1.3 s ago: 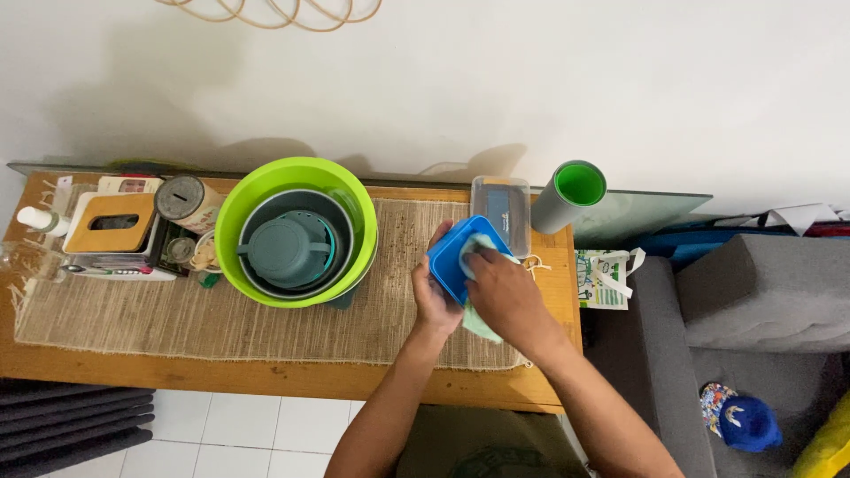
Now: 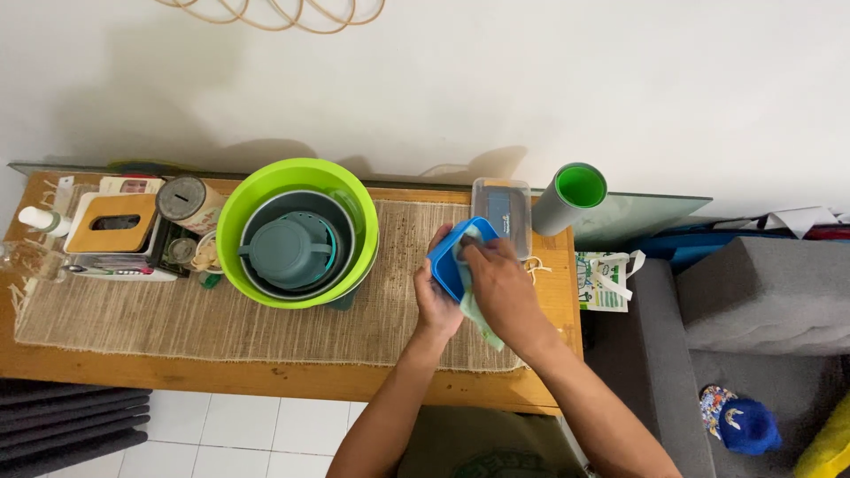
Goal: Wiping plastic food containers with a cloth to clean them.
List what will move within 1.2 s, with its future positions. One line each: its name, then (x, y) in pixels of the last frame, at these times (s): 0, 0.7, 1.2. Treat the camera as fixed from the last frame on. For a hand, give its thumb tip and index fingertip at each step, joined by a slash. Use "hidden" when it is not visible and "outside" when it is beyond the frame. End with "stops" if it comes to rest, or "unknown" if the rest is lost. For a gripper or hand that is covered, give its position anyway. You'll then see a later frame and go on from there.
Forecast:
light green cloth: (474, 287) (471, 264) (463, 283)
right hand: (473, 263)/(461, 257) (465, 265)/(460, 266) (460, 285)/(445, 274)

